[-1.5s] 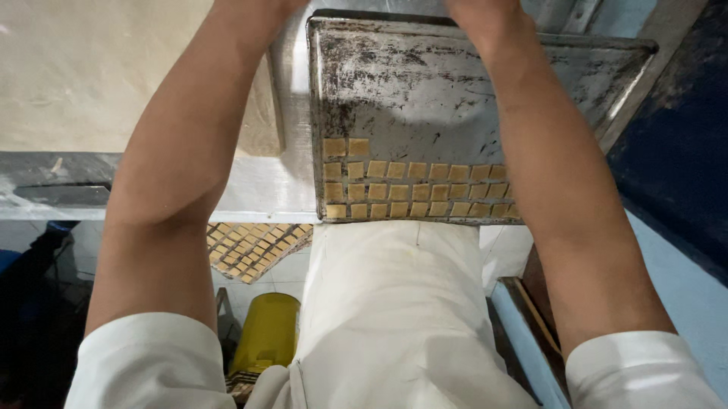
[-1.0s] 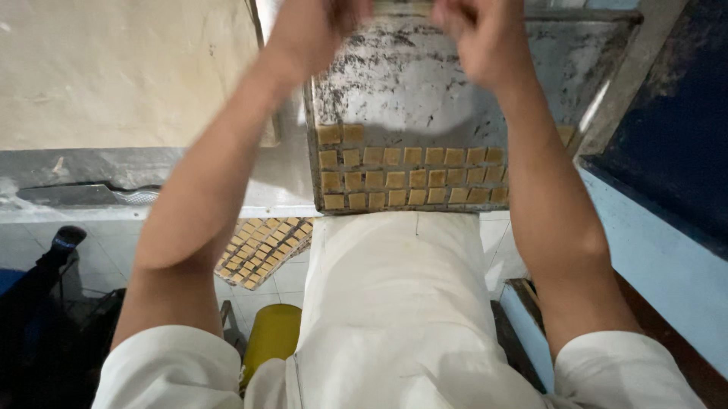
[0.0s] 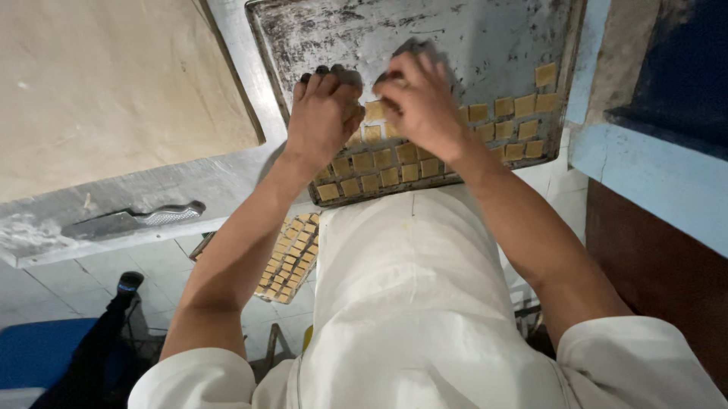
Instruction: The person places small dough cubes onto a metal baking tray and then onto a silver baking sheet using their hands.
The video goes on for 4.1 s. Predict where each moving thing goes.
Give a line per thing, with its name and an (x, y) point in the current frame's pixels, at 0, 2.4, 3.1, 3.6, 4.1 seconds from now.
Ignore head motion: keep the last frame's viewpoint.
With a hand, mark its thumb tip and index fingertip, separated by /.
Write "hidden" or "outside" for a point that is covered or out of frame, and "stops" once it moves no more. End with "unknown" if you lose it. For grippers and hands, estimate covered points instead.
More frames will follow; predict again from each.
short strip of dough squares: hidden outside (502, 84) (545, 74) (551, 83)
left hand: (356, 113)/(357, 94) (437, 2)/outside (488, 90)/(490, 78) (530, 81)/(532, 65) (534, 88)/(540, 64)
right hand: (382, 109)/(381, 94) outside (504, 91)/(512, 77) (555, 76)/(559, 70) (580, 75)/(587, 65)

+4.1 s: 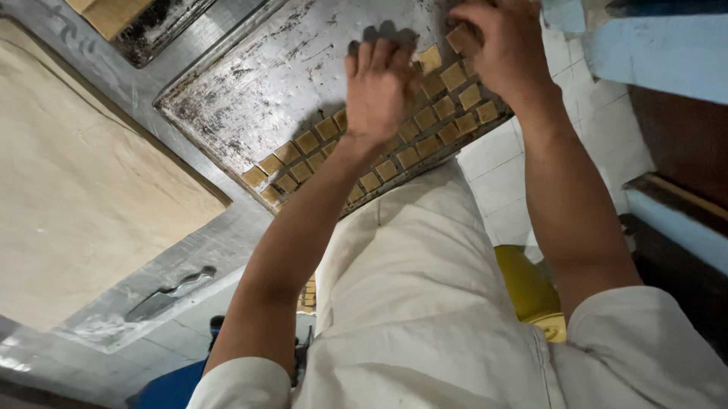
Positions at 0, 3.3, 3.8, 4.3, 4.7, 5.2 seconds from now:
short strip of dough squares: hidden hidden hidden (147, 52) (252, 126) (252, 139)
short strip of dough squares: hidden hidden hidden (203, 2) (278, 89) (277, 123)

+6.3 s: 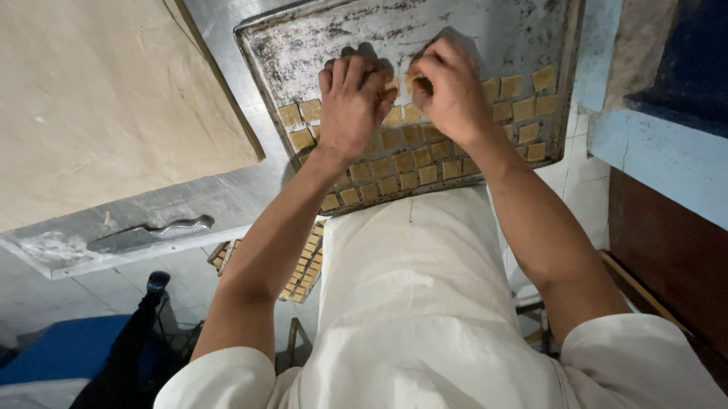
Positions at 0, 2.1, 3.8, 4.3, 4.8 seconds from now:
short strip of dough squares: hidden outside (484, 63) stops
left hand: (393, 98)/(387, 77) (448, 9)/(450, 2) outside unknown
right hand: (417, 87)/(413, 73) outside outside unknown

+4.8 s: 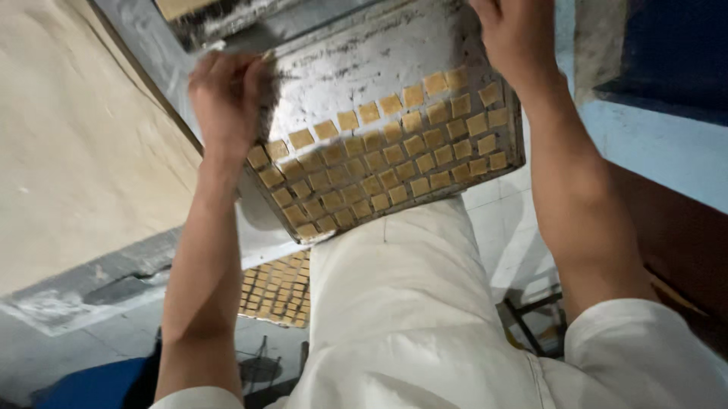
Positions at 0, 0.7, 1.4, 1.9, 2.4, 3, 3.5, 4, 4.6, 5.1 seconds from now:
small dough square: (268, 57) (242, 145) (245, 153) (245, 153) (245, 153) (245, 153) (245, 153) (245, 153) (245, 153) hidden
small dough square: hidden (444, 107) (430, 109) (418, 110) stops
short strip of dough squares: hidden hidden hidden hidden (207, 71) hidden hidden hidden (368, 64) (301, 143)
small dough square: hidden hidden hidden hidden hidden hidden hidden hidden (406, 80) (331, 135)
left hand: (258, 63)/(255, 60) (237, 169)/(230, 164) unknown

